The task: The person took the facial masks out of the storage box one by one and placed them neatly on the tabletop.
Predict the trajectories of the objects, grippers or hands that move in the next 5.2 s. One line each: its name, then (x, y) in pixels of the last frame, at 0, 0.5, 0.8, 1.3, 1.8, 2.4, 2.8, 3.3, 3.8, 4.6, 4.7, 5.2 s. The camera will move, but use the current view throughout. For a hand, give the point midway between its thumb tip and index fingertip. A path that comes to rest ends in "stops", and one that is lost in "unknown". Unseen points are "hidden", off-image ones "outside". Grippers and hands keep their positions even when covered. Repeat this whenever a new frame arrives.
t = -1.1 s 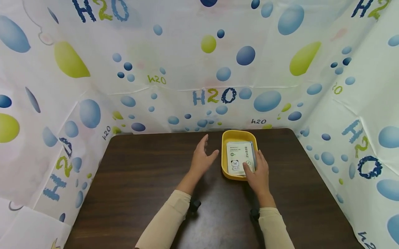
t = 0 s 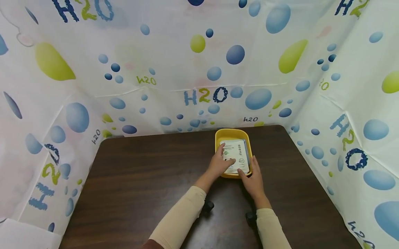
white facial mask packet with panda print: (234, 156) (234, 156) (235, 156) (235, 156) (237, 155) (237, 154) (235, 153) (233, 151) (231, 149) (225, 142) (224, 142) (216, 137)
left hand: (225, 150) (227, 151) (225, 150) (225, 150) (227, 151) (228, 152) (226, 150) (223, 150) (220, 148) (214, 143) (213, 143) (204, 139)

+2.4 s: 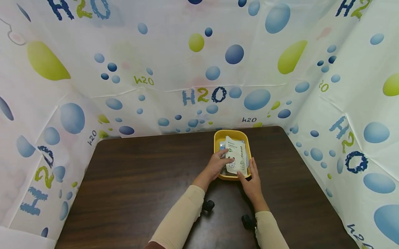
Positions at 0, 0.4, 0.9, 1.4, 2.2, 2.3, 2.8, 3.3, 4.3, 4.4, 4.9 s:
white facial mask packet with panda print: (236, 156) (234, 155) (232, 152) (230, 151) (224, 144) (223, 143) (215, 139) (204, 137) (191, 148) (191, 150) (190, 153)
left hand: (227, 153) (225, 152) (222, 151) (219, 150) (213, 145) (211, 144) (202, 140) (191, 138) (179, 147) (180, 148) (183, 154)

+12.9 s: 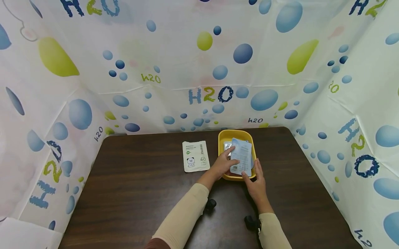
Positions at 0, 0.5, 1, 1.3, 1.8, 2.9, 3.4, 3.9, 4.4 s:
light blue facial mask packet: (241, 158) (241, 156) (240, 156) (240, 155) (239, 154) (237, 151) (233, 148) (227, 144) (219, 140)
left hand: (233, 153) (231, 152) (230, 151) (230, 151) (228, 150) (225, 147) (221, 144) (214, 139) (206, 136)

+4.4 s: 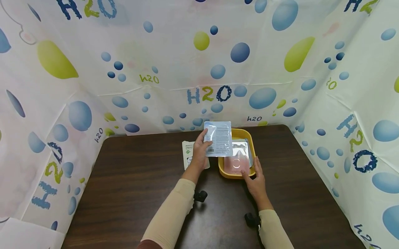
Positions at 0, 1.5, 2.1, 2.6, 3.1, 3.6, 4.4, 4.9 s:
light blue facial mask packet: (218, 139) (190, 136) (179, 142) (173, 149) (171, 153) (170, 155) stops
left hand: (205, 135) (177, 134) (166, 139) (160, 145) (159, 150) (163, 153) unknown

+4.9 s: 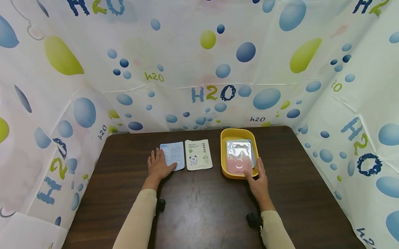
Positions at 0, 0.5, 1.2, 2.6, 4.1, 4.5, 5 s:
left hand: (163, 156) (163, 155) (163, 156) (161, 152) (181, 133) (191, 131) (204, 128)

